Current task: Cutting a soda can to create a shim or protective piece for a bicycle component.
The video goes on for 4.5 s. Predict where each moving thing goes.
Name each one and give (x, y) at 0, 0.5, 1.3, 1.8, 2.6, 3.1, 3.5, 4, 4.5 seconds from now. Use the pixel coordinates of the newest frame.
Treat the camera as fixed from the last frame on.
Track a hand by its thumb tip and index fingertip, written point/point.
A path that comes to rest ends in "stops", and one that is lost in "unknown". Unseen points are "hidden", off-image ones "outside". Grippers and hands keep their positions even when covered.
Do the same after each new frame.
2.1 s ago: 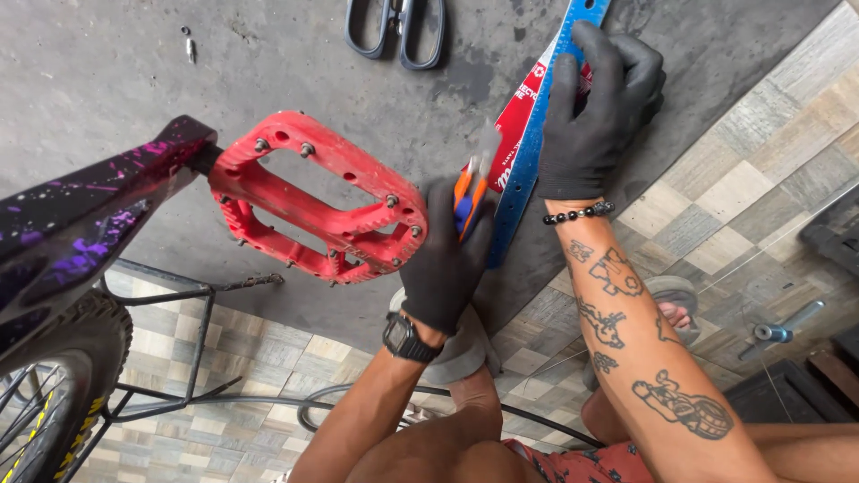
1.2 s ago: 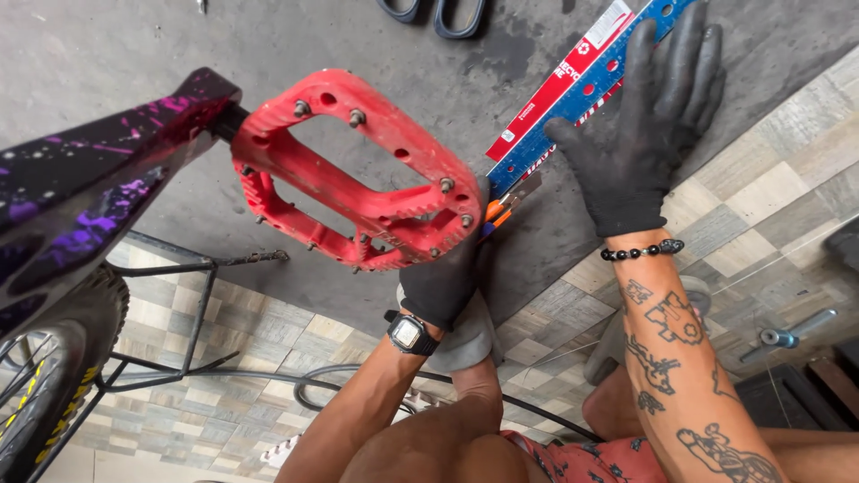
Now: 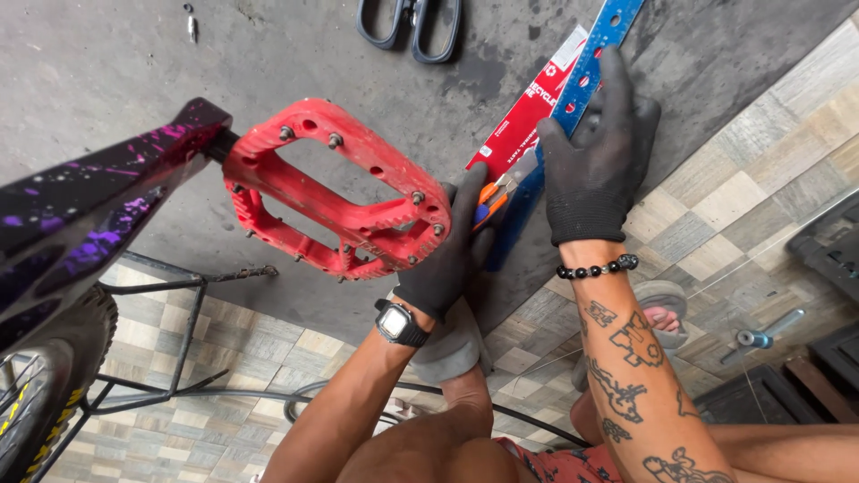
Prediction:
blue metal ruler: (564, 121) (710, 61) (630, 127) (639, 128) stops
red soda can strip: (534, 114) (548, 115) (693, 3) outside (527, 144) (521, 149) (532, 153) (529, 178) (540, 171)
orange and blue utility knife: (482, 211) (490, 206) (517, 161) (459, 162) (449, 147) stops
left hand: (485, 233)/(477, 170) (486, 231)/(481, 166) (522, 179)/(512, 117) (498, 182)/(485, 120) (481, 199)/(469, 173) (455, 202)/(456, 172) (478, 215)/(465, 176) (479, 233)/(492, 191) (495, 202)/(531, 159)
right hand: (546, 128)/(613, 53) (703, 89)/(720, 42) (660, 88)/(715, 61) outside (526, 144)/(578, 74) (548, 134)/(622, 63) (564, 140)/(634, 63) (550, 158)/(555, 131) (540, 174)/(548, 136)

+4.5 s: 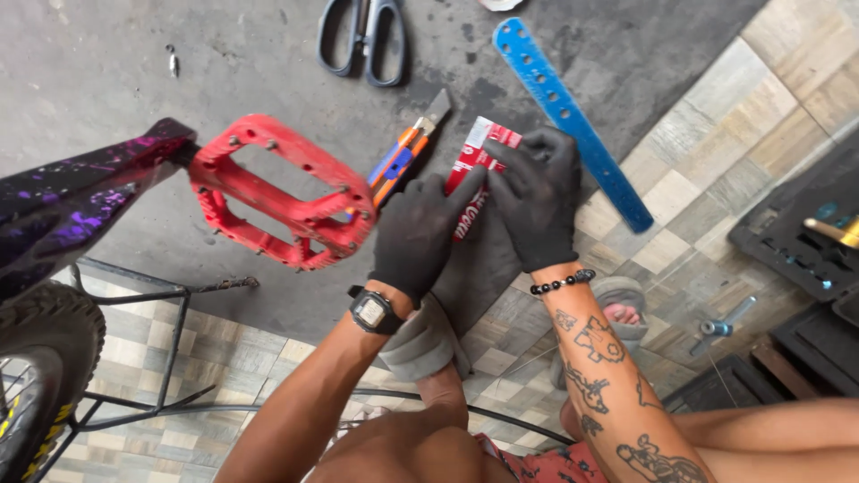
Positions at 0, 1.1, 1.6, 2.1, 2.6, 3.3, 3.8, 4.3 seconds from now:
blue metal ruler: (573, 125) (573, 125) (604, 135) (597, 139) (586, 127) stops
red soda can strip: (475, 174) (508, 204) (515, 163) (493, 157) (486, 153) stops
left hand: (450, 205)/(478, 165) (499, 188)/(507, 163) (485, 180)/(501, 139) (467, 169)/(489, 114) (472, 161)/(486, 105) stops
right hand: (490, 178)/(492, 145) (507, 218)/(512, 170) (575, 112)/(600, 82) (553, 113)/(550, 95) (523, 123)/(530, 91) stops

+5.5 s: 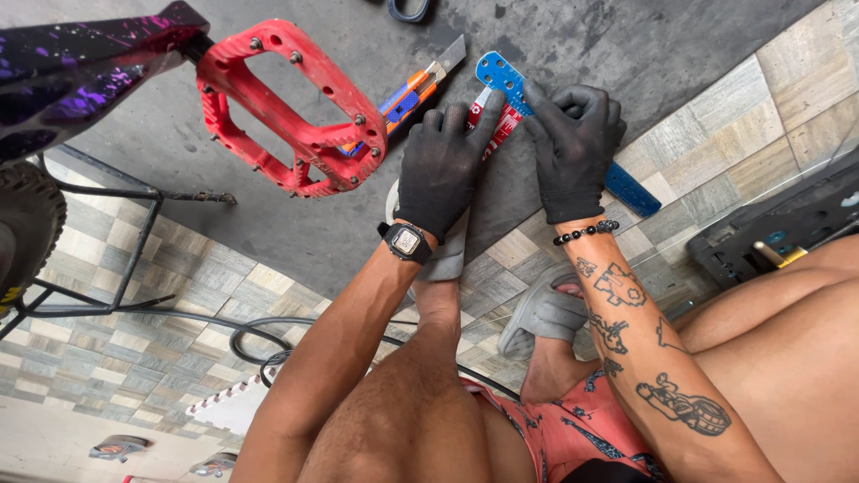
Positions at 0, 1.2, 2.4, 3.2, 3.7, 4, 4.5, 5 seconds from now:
orange and blue utility knife: (405, 98) (405, 98) (405, 98) (405, 98) (405, 98) (405, 98) (405, 98) (418, 116)
left hand: (471, 141)/(499, 92) (470, 140)/(498, 90) (469, 144)/(496, 97) (469, 144)/(494, 95) (465, 147)/(497, 98) (466, 147)/(496, 97) (463, 146)/(477, 99) (416, 127)/(407, 85)
right hand: (519, 119)/(526, 87) (519, 117)/(524, 86) (513, 114)/(496, 76) (515, 110)/(496, 78) (516, 114)/(496, 78) (514, 114)/(495, 81) (514, 117)/(498, 84) (512, 125)/(497, 91)

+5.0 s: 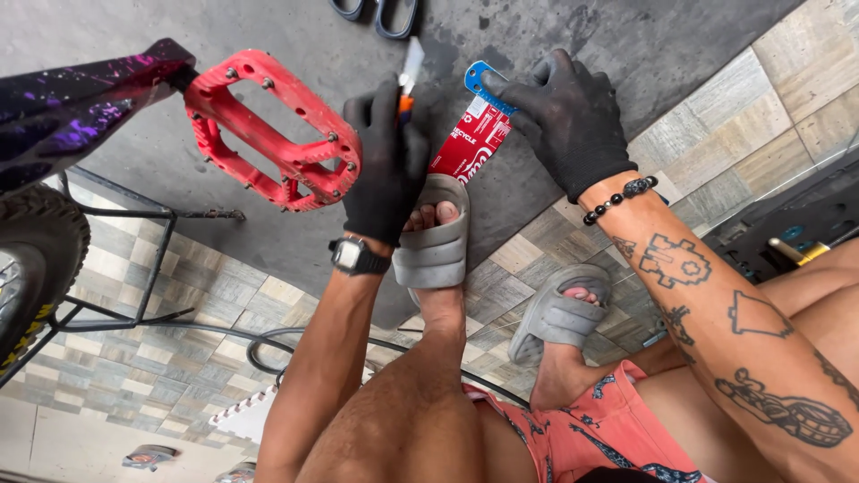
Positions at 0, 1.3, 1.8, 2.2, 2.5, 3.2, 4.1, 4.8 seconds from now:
orange and blue utility knife: (403, 114) (458, 159) (461, 160) (464, 158) (468, 159) (477, 169) (481, 161) (479, 160)
left hand: (405, 124)/(392, 81) (469, 166)/(468, 123) (469, 165)/(467, 123) (471, 162)/(470, 121) (478, 163)/(474, 124) (482, 178)/(477, 137) (486, 172)/(478, 131) (483, 171)/(474, 131)

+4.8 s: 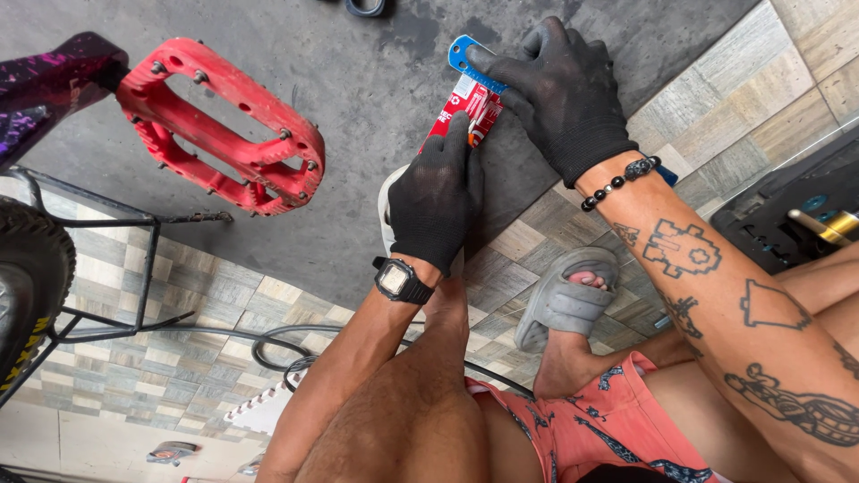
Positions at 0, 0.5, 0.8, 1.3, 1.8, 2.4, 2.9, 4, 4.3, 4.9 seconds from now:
orange and blue utility knife: (467, 148) (469, 147) (468, 148) (468, 148) (474, 151) (473, 151) (472, 150) (477, 153) (410, 171) (304, 225)
left hand: (473, 159)/(458, 118) (473, 159)/(458, 118) (473, 157)/(458, 116) (474, 159)/(458, 118) (476, 167)/(461, 120) (477, 167)/(463, 121) (476, 165)/(462, 122) (479, 169)/(465, 122) (423, 161)/(409, 134) (328, 202)/(309, 190)

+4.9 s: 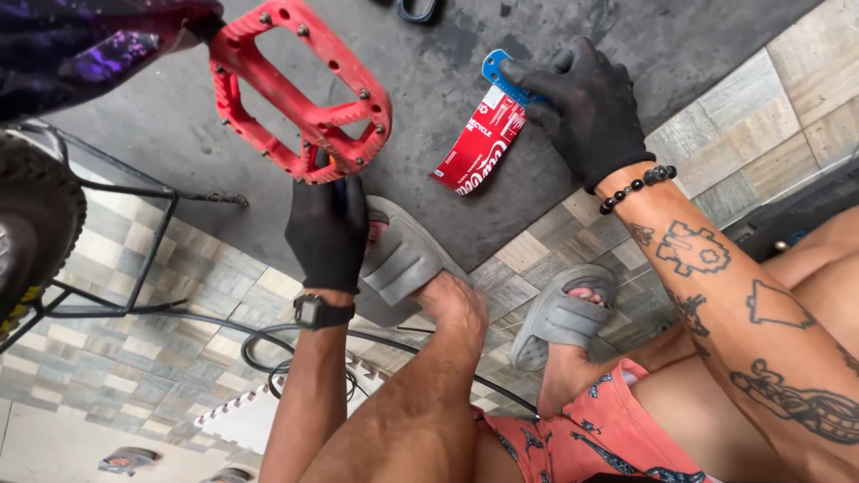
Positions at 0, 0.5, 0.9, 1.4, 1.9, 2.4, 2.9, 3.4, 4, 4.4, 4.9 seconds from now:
blue metal ruler: (577, 123) (580, 131) (590, 147) (568, 148) (544, 141) (535, 125) (496, 93) (500, 83) (468, 104) (455, 117) (462, 117)
red soda can strip: (481, 144) (492, 141) (482, 159) (474, 146) (464, 143) (492, 113) (467, 99) (469, 101) (452, 113) (441, 113) (441, 113)
orange and blue utility knife: (336, 181) (358, 154) stops
left hand: (350, 176)/(333, 162) (459, 160)/(488, 136) (465, 162)/(504, 133) (462, 162)/(491, 108) (437, 168)/(465, 104) (462, 142)/(491, 49) (438, 135)/(431, 75) (427, 133)/(455, 76) (412, 120)/(457, 53) (405, 200)/(426, 153) (416, 227)/(414, 176)
right hand: (520, 108)/(507, 67) (534, 110)/(517, 72) (531, 124)/(550, 71) (536, 114)/(573, 101) (528, 111)/(550, 114) (565, 63)/(564, 68) (508, 63)/(565, 19) (488, 81)/(509, 33) (452, 144)/(489, 60) (464, 131)/(476, 62) (449, 154)/(489, 60)

